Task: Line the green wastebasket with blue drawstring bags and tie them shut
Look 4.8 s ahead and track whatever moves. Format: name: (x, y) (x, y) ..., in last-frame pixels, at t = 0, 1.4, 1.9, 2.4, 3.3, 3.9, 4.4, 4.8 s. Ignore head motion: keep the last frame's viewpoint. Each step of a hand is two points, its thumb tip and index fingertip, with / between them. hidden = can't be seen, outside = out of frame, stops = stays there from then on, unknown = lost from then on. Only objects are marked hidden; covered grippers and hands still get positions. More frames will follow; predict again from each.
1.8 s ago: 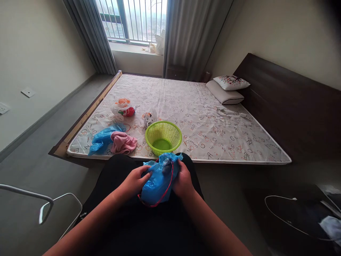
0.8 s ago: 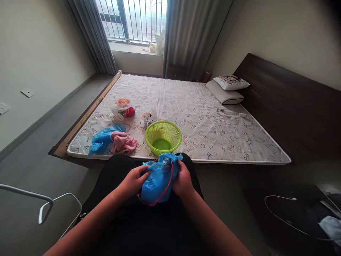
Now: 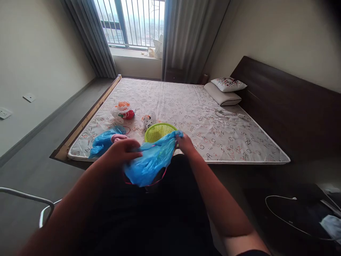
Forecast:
blue drawstring bag: (151, 160) (170, 137) (161, 143) (162, 138) (162, 153) stops
green plastic wastebasket: (160, 134) (160, 134) (160, 134) (160, 134) (156, 143) (161, 138) (158, 141) (157, 141)
left hand: (144, 155)/(141, 149) (164, 136)/(164, 137) (143, 139)/(143, 144) (142, 138)/(140, 134) (159, 154)/(159, 155) (158, 147)/(161, 139) (157, 152)/(158, 148) unknown
right hand: (176, 130)/(177, 133) (188, 139)/(186, 139) (181, 147)/(181, 147) (182, 133)/(182, 132) (175, 140)/(172, 137) (176, 141)/(175, 133) (173, 143)/(173, 138) (174, 143)/(173, 139)

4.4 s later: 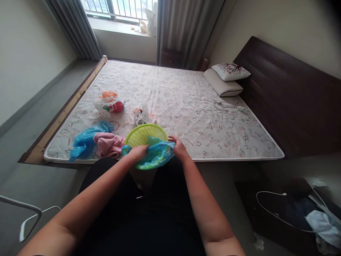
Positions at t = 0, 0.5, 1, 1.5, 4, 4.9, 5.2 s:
blue drawstring bag: (154, 154) (154, 153) (151, 147) (153, 146) hidden (147, 143) (132, 148)
green plastic wastebasket: (148, 144) (147, 145) (151, 143) (151, 143) (133, 162) (152, 143) (152, 147)
right hand: (167, 144)/(167, 137) (168, 144)/(166, 139) (173, 140)/(174, 139) (177, 140)/(178, 141) (151, 154)/(154, 147) (168, 141)/(171, 142) (150, 117)/(152, 117)

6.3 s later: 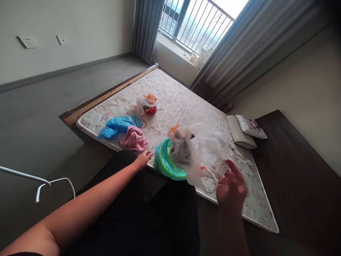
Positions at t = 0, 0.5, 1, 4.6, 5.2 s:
blue drawstring bag: (166, 161) (166, 161) (166, 161) (177, 162) (172, 167)
green plastic wastebasket: (169, 162) (176, 160) (175, 161) (175, 161) (171, 165)
small clear plastic bag of trash: (191, 151) (179, 153) (169, 155) (228, 205) (228, 205)
left hand: (153, 152)/(153, 155) (159, 161)/(157, 156) (153, 154)/(152, 153) (148, 151)/(149, 150) (160, 164)/(155, 164)

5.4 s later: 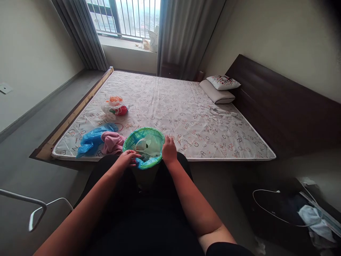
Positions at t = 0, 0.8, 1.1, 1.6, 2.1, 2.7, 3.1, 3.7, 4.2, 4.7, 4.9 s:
blue drawstring bag: (145, 149) (146, 149) (147, 150) (147, 150) (150, 149) (150, 147) (150, 144) (149, 156) (148, 159) (142, 155) (141, 148)
left hand: (139, 154)/(136, 152) (143, 156)/(144, 152) (143, 156)/(144, 153) (143, 157)/(145, 155) (146, 158)/(147, 157) (144, 158)/(145, 155) (144, 157)/(145, 153) (147, 167)/(148, 168) (131, 150)/(133, 151) (117, 132)/(120, 124) (114, 123)/(119, 115)
right hand: (166, 144)/(163, 136) (166, 144)/(166, 146) (162, 147)/(165, 147) (163, 149)/(167, 146) (172, 145)/(176, 143) (169, 142)/(171, 137) (155, 153)/(155, 143) (170, 133)/(174, 135) (153, 129)/(153, 127) (165, 120)/(163, 121) (159, 125)/(157, 121)

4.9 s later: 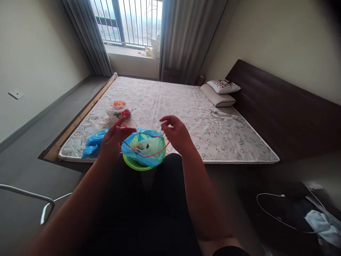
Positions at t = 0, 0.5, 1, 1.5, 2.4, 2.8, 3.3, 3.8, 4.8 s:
blue drawstring bag: (144, 148) (143, 150) (147, 148) (152, 151) (148, 148) (149, 150) (149, 146) (148, 148) (150, 150)
left hand: (120, 125)/(125, 117) (136, 122)/(134, 140) (140, 133)/(138, 137) (151, 148)/(149, 146) (158, 157)/(155, 161) (143, 140)/(141, 144) (136, 140)/(135, 143) (145, 148)/(142, 154) (144, 151)/(144, 155)
right hand: (161, 126)/(159, 123) (144, 142)/(132, 127) (147, 129)/(148, 130) (162, 120)/(167, 121) (157, 128)/(155, 127) (158, 140)/(157, 137) (152, 164)/(150, 165) (143, 153)/(144, 154) (147, 142)/(146, 145)

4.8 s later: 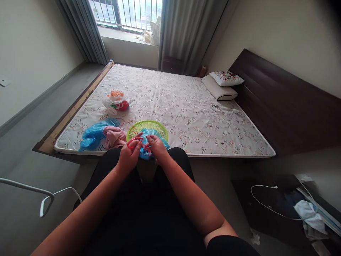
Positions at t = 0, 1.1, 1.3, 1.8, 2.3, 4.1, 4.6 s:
blue drawstring bag: (150, 143) (150, 142) (150, 142) (150, 142) (150, 142) (146, 111) (151, 100)
left hand: (144, 144)/(143, 148) (135, 145)/(135, 149) (132, 145)/(135, 145) (131, 145)/(134, 146) (133, 146)/(136, 147) (136, 144)/(126, 134) (134, 142)/(127, 140)
right hand: (146, 135)/(145, 138) (171, 130)/(170, 138) (171, 132)/(170, 139) (170, 138)/(168, 142) (169, 139)/(168, 143) (147, 68)/(148, 74) (161, 82)/(164, 80)

